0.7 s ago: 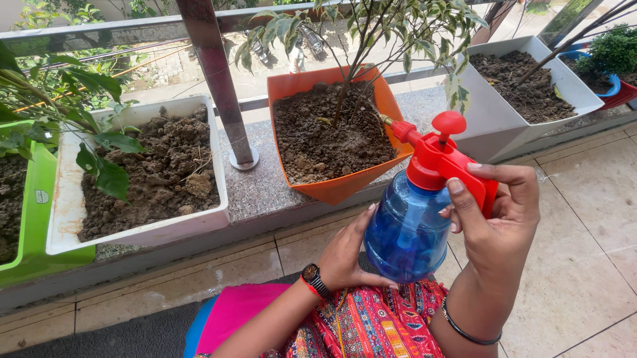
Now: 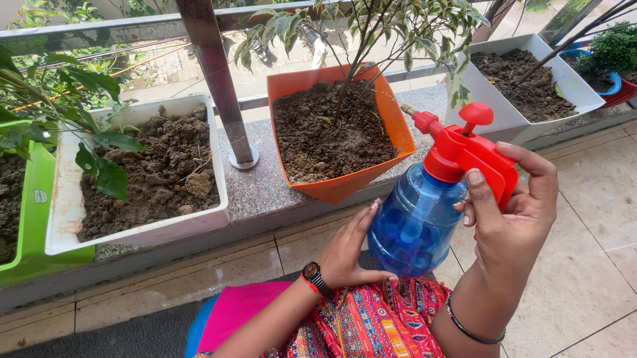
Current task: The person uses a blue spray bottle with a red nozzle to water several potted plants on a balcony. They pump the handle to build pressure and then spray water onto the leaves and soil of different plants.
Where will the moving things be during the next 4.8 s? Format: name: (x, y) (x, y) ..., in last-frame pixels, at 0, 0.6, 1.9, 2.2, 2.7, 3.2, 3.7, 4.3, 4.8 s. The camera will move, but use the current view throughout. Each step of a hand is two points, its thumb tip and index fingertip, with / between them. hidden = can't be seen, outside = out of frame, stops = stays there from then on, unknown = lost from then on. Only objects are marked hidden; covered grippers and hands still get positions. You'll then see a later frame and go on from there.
blue spray bottle with red pump nozzle: (430, 195) (439, 198) (420, 241) (416, 244) (416, 244) (400, 229) (393, 222) (419, 238) (416, 237)
left hand: (392, 285)/(374, 205) (397, 282)/(383, 212) (392, 292)/(383, 233) (392, 294)/(381, 232) (394, 296)/(384, 235) (382, 282)/(368, 224) (376, 283)/(366, 222) (400, 283)/(394, 235) (400, 282)/(391, 241)
right hand: (472, 172)/(506, 152) (480, 171)/(511, 164) (446, 219)/(461, 195) (435, 224)/(448, 202) (436, 224)/(445, 199) (415, 206)/(428, 181) (408, 199)/(419, 174) (423, 213)/(428, 186) (415, 212)/(419, 185)

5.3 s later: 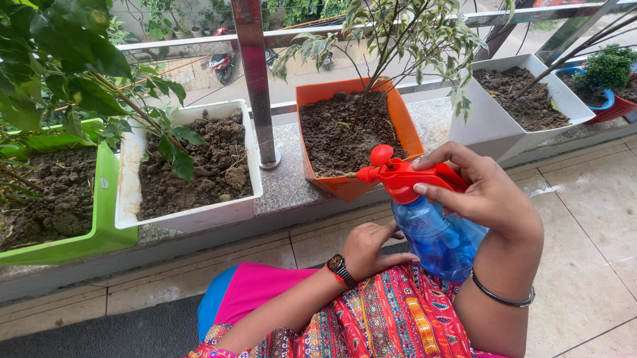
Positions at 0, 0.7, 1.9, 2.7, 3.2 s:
blue spray bottle with red pump nozzle: (428, 216) (416, 196) (337, 200) (333, 202) (323, 208)
left hand: (414, 262)/(401, 227) (401, 255)/(381, 194) (328, 239)/(314, 202) (325, 238)/(312, 210) (312, 246)/(297, 219)
right hand: (422, 192)/(421, 172) (432, 160)/(442, 139) (326, 170)/(325, 145) (325, 178)/(324, 154) (320, 182)/(317, 157)

